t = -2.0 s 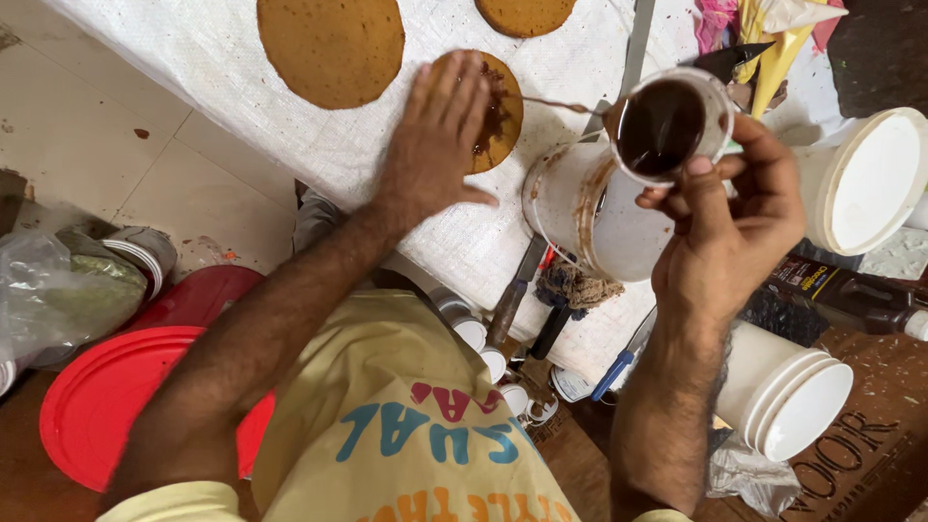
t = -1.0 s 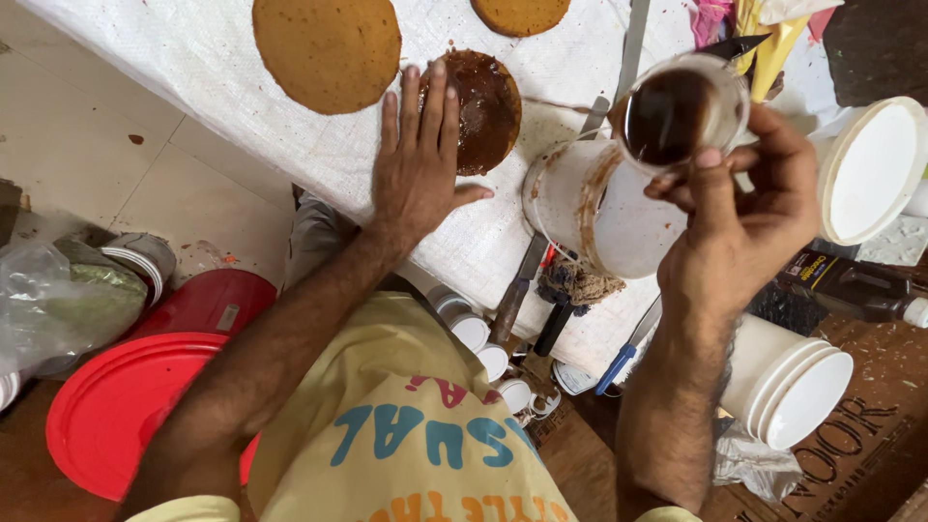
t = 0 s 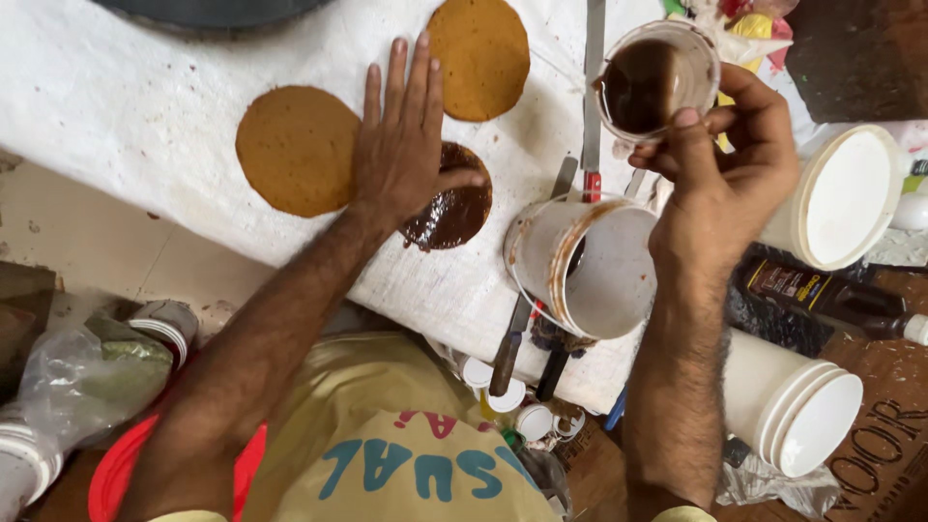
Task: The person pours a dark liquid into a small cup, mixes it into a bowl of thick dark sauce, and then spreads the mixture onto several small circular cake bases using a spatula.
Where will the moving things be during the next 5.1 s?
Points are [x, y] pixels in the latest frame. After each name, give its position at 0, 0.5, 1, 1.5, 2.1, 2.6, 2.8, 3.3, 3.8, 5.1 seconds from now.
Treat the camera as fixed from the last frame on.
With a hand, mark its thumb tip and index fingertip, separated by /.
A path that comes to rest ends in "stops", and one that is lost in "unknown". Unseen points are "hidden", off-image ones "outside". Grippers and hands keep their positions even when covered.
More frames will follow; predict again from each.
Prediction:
small clear plastic cup: [657, 81] [696, 6] [662, 17] outside outside [621, 13] outside [809, 164] hidden [806, 386]
stained white bucket with handle: [583, 265] [583, 265] [583, 265] [583, 265] [583, 265] [583, 265] [583, 265] [583, 265] [612, 314] [628, 310]
black round cake turntable: [215, 9] [215, 9] [215, 9] [215, 9] [215, 9] outside outside outside stops
left hand: [481, 186]/[429, 61] [513, 136]/outside [496, 152]/[433, 24] [508, 153]/[491, 17] [365, 88]/[324, 52] outside outside [512, 231]/[482, 170] [574, 361]/[584, 306] [577, 347]/[576, 289]
right hand: [686, 113]/[709, 80] [723, 38]/outside [698, 45]/[723, 9] [724, 16]/outside outside [646, 37]/[669, 14] [657, 3]/outside [807, 197]/[844, 199] [643, 328]/[650, 316] [819, 419]/[847, 414]

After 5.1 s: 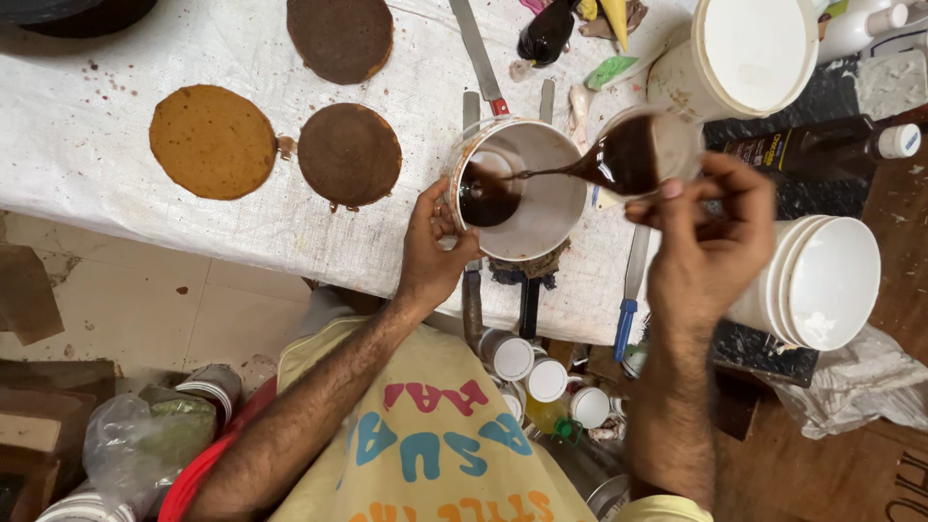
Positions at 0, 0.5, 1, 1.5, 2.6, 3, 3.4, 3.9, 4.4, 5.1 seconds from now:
small clear plastic cup: [647, 152] [772, 128] [602, 187] [524, 215] [315, 68] [262, 65] [229, 20] [246, 54] [250, 8] [234, 9]
stained white bucket with handle: [518, 188] [520, 193] [527, 200] [528, 199] [434, 196] stops
left hand: [472, 237]/[449, 181] [479, 244]/[452, 186] [490, 264]/[470, 205] [497, 268]/[480, 211] [301, 194]/[199, 131] [309, 192]/[199, 119] [312, 193]/[197, 120] [313, 185]/[198, 117] [328, 204]/[245, 122] [317, 186]/[221, 115]
right hand: [672, 179]/[699, 163] [770, 182]/[815, 185] [542, 205]/[538, 197] [526, 204]/[523, 197] [339, 67]/[338, 36] [289, 63]/[281, 34] [255, 21]/outside [273, 50]/[263, 15] [280, 6]/outside [264, 10]/outside

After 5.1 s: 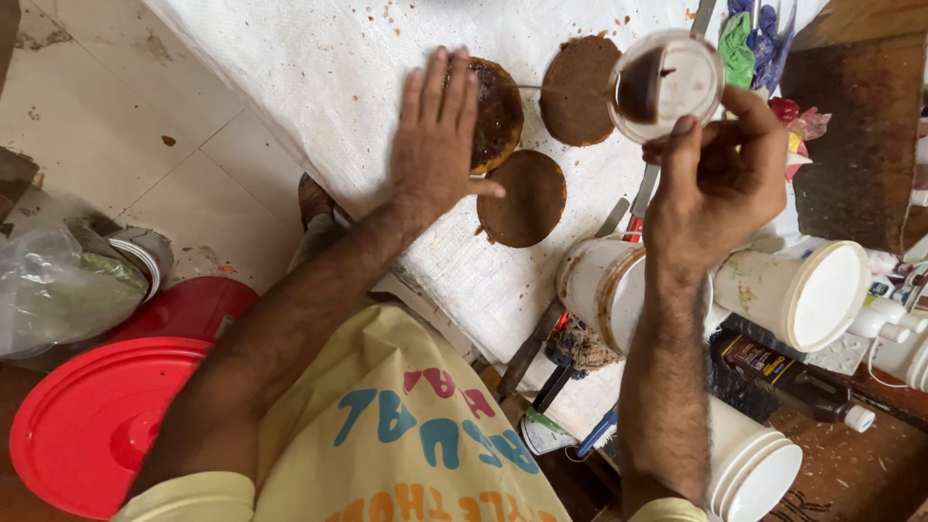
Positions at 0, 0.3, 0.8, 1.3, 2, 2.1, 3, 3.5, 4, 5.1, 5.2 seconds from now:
small clear plastic cup: [666, 87] [640, 121] [642, 108] [628, 140] [655, 309] [656, 305] [648, 300] [649, 293] [641, 292] [648, 289] [648, 289]
round cake base: [471, 115] [471, 115] [471, 115] [471, 115] [471, 115] [471, 115] [471, 115] [471, 115] [493, 140] [476, 114] [482, 143]
left hand: [501, 197]/[469, 74] [492, 215]/[473, 99] [488, 180]/[435, 76] [493, 179]/[439, 68] [502, 216]/[498, 107] [504, 219]/[503, 109] [507, 224]/[509, 121] [512, 235]/[500, 130] [485, 155]/[463, 85] [431, 175]/[454, 60] [430, 199]/[460, 91]
right hand: [694, 114]/[722, 92] [676, 139]/[696, 124] [659, 128]/[679, 117] [643, 187]/[657, 193] [664, 330]/[678, 331] [663, 327]/[675, 328] [662, 320]/[675, 318] [662, 312]/[676, 309] [655, 311]/[669, 307] [661, 306]/[673, 302] [661, 305]/[673, 302]

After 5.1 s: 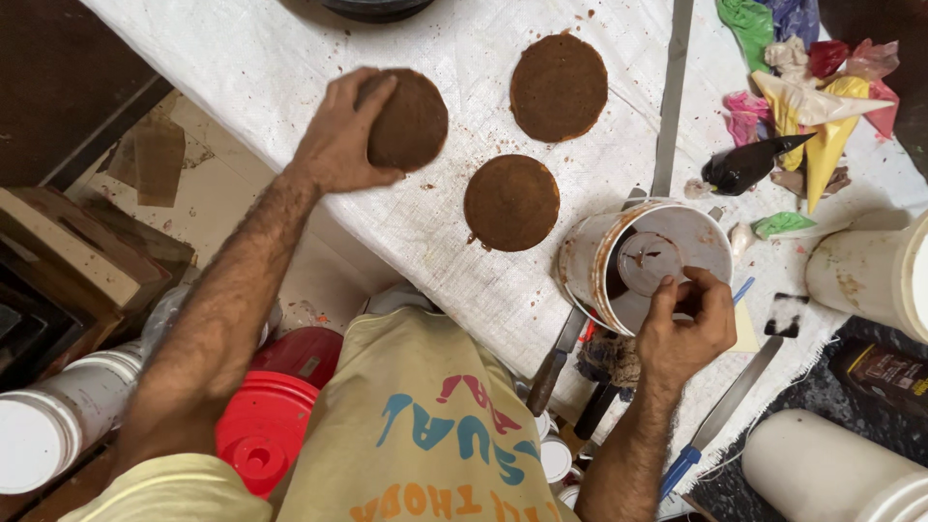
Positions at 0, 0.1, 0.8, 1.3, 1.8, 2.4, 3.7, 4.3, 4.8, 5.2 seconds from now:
small clear plastic cup: [650, 262] [649, 263] [675, 267] [738, 293] [593, 257] [577, 207] hidden hidden hidden [587, 270]
stained white bucket with handle: [645, 267] [645, 267] [645, 267] [679, 252] [678, 141] [642, 85] [714, 167] [749, 213] [804, 248] [796, 232]
round cake base: [400, 119] [409, 143] [458, 146] [476, 137] stops
left hand: [399, 190]/[392, 85] [402, 213]/[403, 109] [445, 211]/[458, 133] [611, 275]/[617, 210] [578, 216]/[609, 134] [549, 197]/[587, 131] [581, 245]/[657, 245] [610, 273]/[677, 296] [644, 266]/[721, 302] [641, 243]/[725, 274]
right hand: [671, 280]/[684, 273] [671, 279]/[683, 272] [698, 283]/[711, 278] [746, 327]/[756, 343] [613, 275]/[627, 263] [595, 228]/[606, 214] [539, 221]/[542, 212] [556, 240]/[564, 231] [601, 282]/[604, 275] [604, 289]/[615, 275]

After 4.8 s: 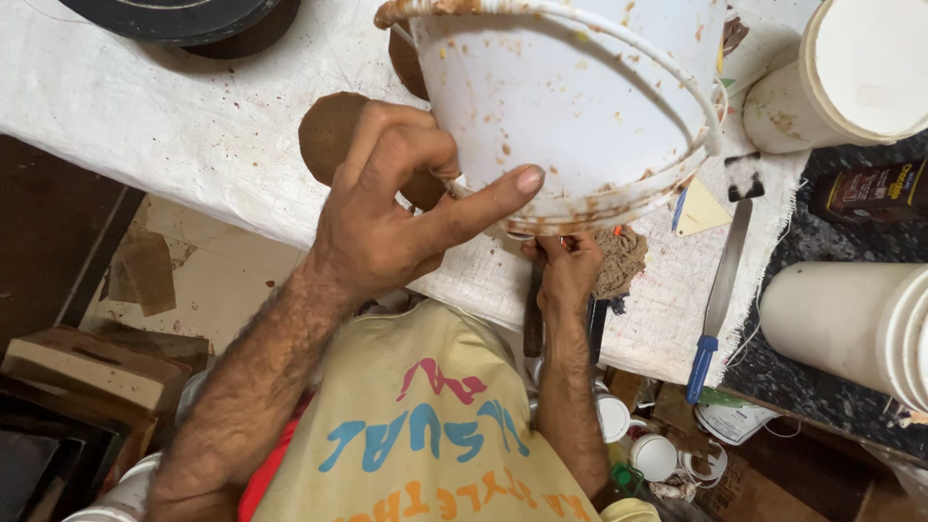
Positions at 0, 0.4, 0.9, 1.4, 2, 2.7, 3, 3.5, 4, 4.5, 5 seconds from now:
small clear plastic cup: hidden [523, 222] [529, 221] [528, 220] [529, 221] [530, 241] hidden hidden hidden [536, 209] [539, 141]
stained white bucket with handle: [558, 101] [555, 90] [544, 78] [528, 65] [509, 64] [545, 110] [550, 121] [545, 115] [543, 118] [461, 72] [65, 121]
left hand: [484, 185]/[531, 186] [483, 167]/[536, 160] [484, 151]/[530, 135] [468, 132]/[517, 114] [457, 125]/[508, 111] [484, 196]/[540, 194] [496, 212]/[543, 210] [485, 202]/[538, 204] [492, 207]/[538, 213] [421, 182]/[443, 142] [37, 201]/[9, 174]
right hand: [543, 228]/[544, 222] [545, 234]/[552, 217] [549, 235]/[557, 218] [547, 235]/[556, 217] [548, 236]/[557, 218] [553, 235]/[556, 224] [555, 237]/[556, 228] [552, 235]/[554, 226] [553, 234]/[554, 227] [557, 230]/[566, 213] [570, 159]/[579, 136]

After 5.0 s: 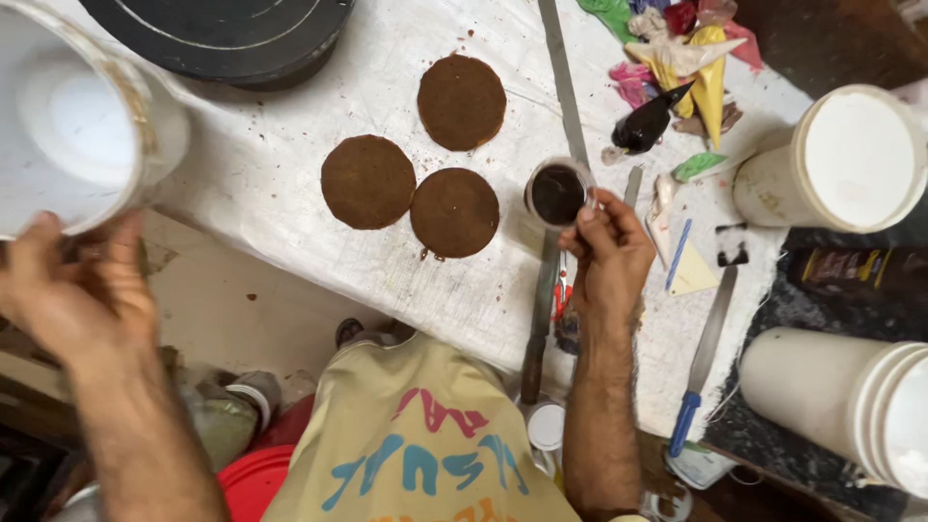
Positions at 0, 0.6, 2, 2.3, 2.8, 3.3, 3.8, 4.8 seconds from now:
small clear plastic cup: [560, 193] [542, 62] outside outside [548, 140] [540, 159] [502, 199] [386, 122]
stained white bucket with handle: [72, 119] [119, 146] [119, 146] [119, 146] [119, 146] [119, 146] [119, 146] hidden
left hand: [57, 211]/[21, 176] [412, 188]/[380, 146] [477, 165]/[405, 79] [489, 177]/[450, 76] [461, 268]/[418, 173] [461, 263]/[421, 163] [446, 310]/[400, 222] [402, 271]/[338, 186]
right hand: [588, 212]/[596, 192] [571, 72]/[581, 49] [594, 2]/outside [616, 12]/outside [577, 148]/[587, 122] [565, 179]/[578, 153] [532, 211]/[543, 184] [405, 125]/[417, 98]

